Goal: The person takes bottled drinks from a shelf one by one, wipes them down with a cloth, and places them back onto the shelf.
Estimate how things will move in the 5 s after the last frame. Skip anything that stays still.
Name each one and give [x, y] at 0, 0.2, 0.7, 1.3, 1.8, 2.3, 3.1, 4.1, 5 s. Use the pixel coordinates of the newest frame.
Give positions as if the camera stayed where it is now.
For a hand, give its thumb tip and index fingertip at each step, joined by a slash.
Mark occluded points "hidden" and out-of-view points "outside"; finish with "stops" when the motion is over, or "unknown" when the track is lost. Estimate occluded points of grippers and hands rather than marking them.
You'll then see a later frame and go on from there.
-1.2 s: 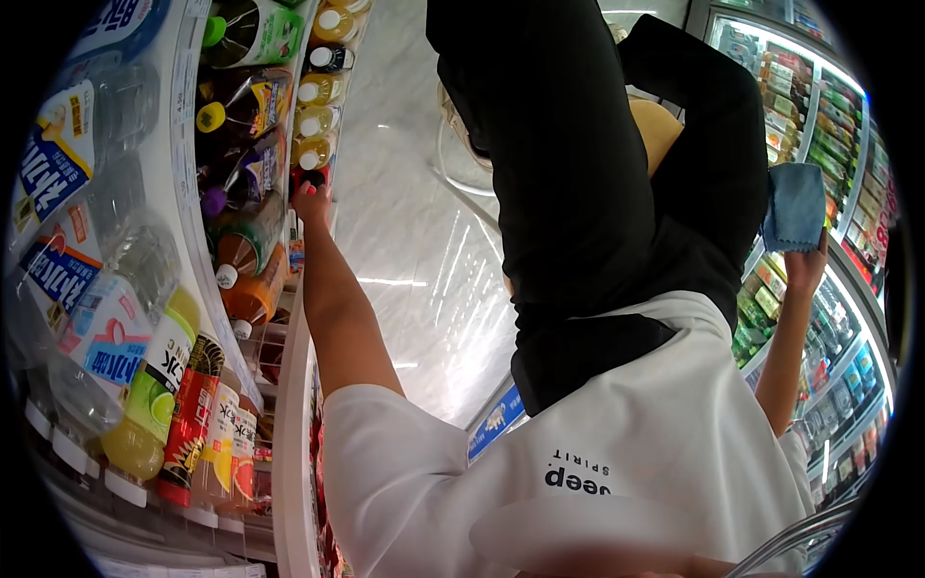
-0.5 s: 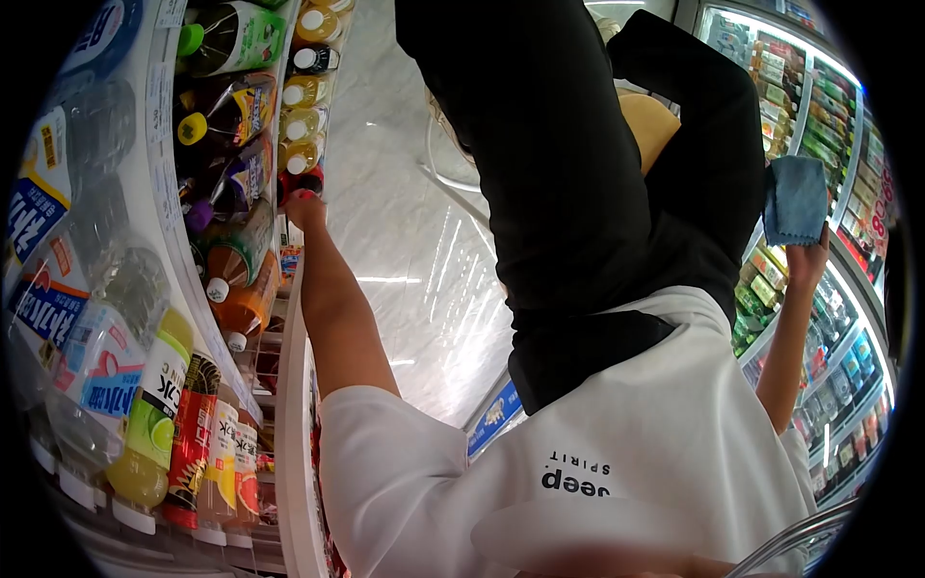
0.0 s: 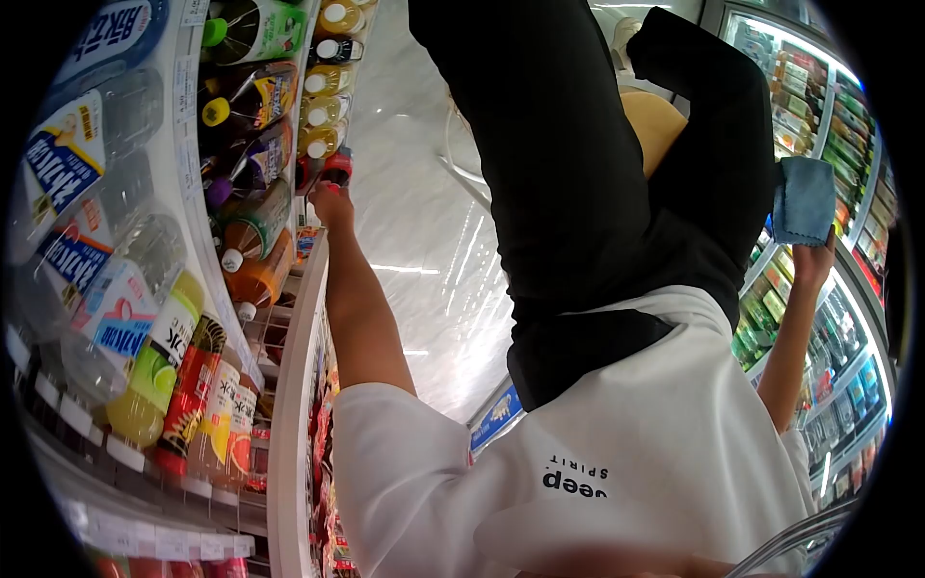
large cola bottle with red cap and red label: [334, 172] [346, 179] [390, 235] [799, 357] [800, 324] [825, 329] [827, 372] hidden [857, 333]
blue cleaning cloth: [804, 201] [803, 193] [778, 129] [782, 217] [746, 195] [782, 252] [841, 268] [876, 388] [838, 391]
left hand: [340, 187]/[326, 180] [353, 200]/[336, 192] [388, 270]/[370, 251] [761, 472]/[818, 468] [819, 429]/[856, 420] unknown
right hand: [830, 224]/[818, 201] [829, 217]/[820, 194] [823, 157]/[800, 127] [820, 185]/[783, 149] [769, 175]/[748, 185] [804, 203]/[797, 211] [846, 243]/[848, 278] [848, 416]/[871, 382] [807, 414]/[805, 407]

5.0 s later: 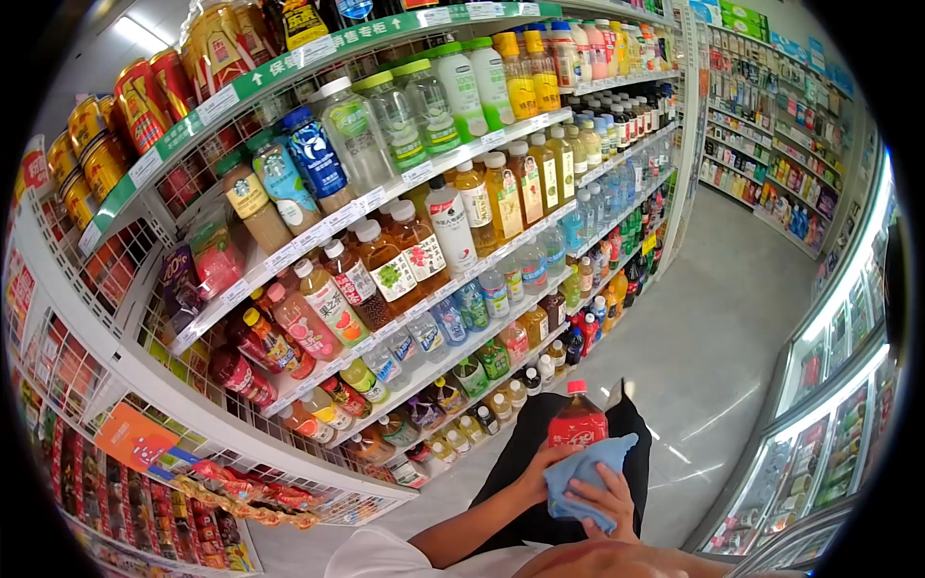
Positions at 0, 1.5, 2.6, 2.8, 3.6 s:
large cola bottle with red cap and red label: [578, 442] [582, 476] [568, 441] [581, 442] [586, 453]
blue cleaning cloth: [587, 477] [619, 427] [562, 489] [584, 465] [592, 473]
left hand: [570, 444]/[587, 437] [575, 450]/[589, 442] [538, 417]/[581, 422] [550, 427]/[589, 437] [563, 439]/[589, 440]
right hand: [585, 517]/[570, 497] [608, 462]/[602, 436] [546, 538]/[534, 513] [571, 505]/[562, 476] [590, 509]/[579, 486]

